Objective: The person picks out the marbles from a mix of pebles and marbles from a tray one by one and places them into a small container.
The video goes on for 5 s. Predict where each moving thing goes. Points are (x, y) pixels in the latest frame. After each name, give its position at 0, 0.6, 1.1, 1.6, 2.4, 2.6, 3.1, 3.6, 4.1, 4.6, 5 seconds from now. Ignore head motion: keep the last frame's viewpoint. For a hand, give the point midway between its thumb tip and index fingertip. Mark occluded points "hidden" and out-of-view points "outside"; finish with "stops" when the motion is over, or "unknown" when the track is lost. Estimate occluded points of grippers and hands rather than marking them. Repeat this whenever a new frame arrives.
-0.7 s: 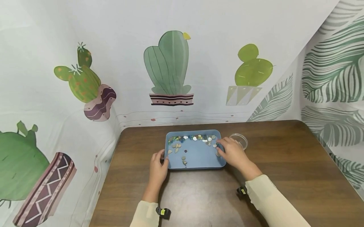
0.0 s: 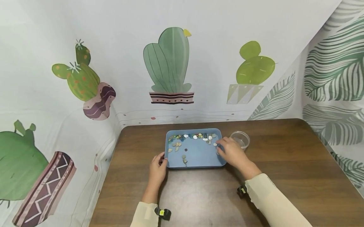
dark glass marble: hidden hidden (217, 147) (217, 147) (218, 146) (219, 144) (225, 140) (232, 138) (238, 139) (240, 139) (241, 139)
right hand: (219, 146) (220, 147) (219, 148) (219, 148) (219, 146) (220, 144) (227, 140) (233, 138) (239, 139) (242, 139) (243, 138)

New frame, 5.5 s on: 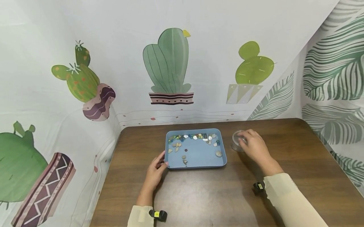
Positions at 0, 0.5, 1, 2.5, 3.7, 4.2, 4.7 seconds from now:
right hand: (241, 137) (236, 138) (228, 141) (218, 146) (218, 146) (218, 144) (219, 142)

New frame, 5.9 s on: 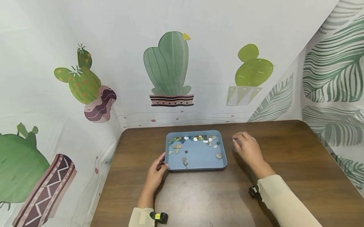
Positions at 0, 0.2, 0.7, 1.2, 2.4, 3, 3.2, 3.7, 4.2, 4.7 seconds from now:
blue glass marble: (234, 139) (237, 140) (241, 141) hidden hidden hidden (245, 143) stops
right hand: (235, 140) (238, 140) (242, 140) (242, 140) (233, 140) (223, 141) (220, 142) (212, 142) (208, 141) (206, 140)

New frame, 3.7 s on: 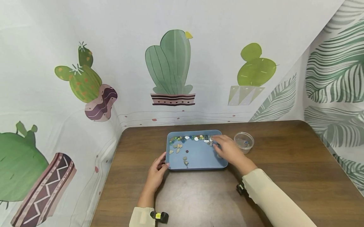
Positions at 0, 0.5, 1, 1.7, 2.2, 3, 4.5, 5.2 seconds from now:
teal glass marble: (204, 137) (204, 137) (204, 137) (203, 138) (202, 138) (204, 137) (207, 137) (212, 136)
right hand: (213, 142) (210, 141) (208, 140) (204, 139) (204, 139) (206, 139) (207, 137) (213, 136)

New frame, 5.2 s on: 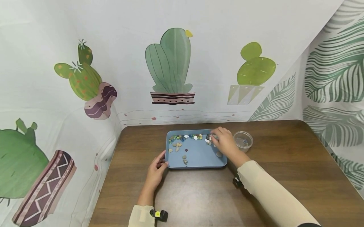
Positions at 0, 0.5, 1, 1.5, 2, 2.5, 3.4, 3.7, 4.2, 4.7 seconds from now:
teal glass marble: (212, 135) (219, 134) (227, 134) (234, 136) (239, 138) hidden hidden hidden hidden (243, 140)
right hand: (212, 135) (220, 134) (229, 135) (237, 136) (241, 139) (242, 139) (238, 139) (234, 139) (224, 141) (214, 143)

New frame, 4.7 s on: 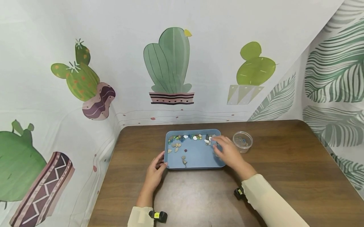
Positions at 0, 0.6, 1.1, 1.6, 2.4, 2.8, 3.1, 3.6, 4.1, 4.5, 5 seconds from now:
yellow-green glass marble: (197, 136) (197, 136) (197, 136) (197, 136) (198, 138) (197, 138) (197, 138) (198, 138) (198, 139) (201, 139) (206, 140)
right hand: (214, 143) (205, 145) (201, 144) (199, 142) (199, 140) (199, 141) (199, 142) (199, 143) (200, 143) (202, 141) (207, 141)

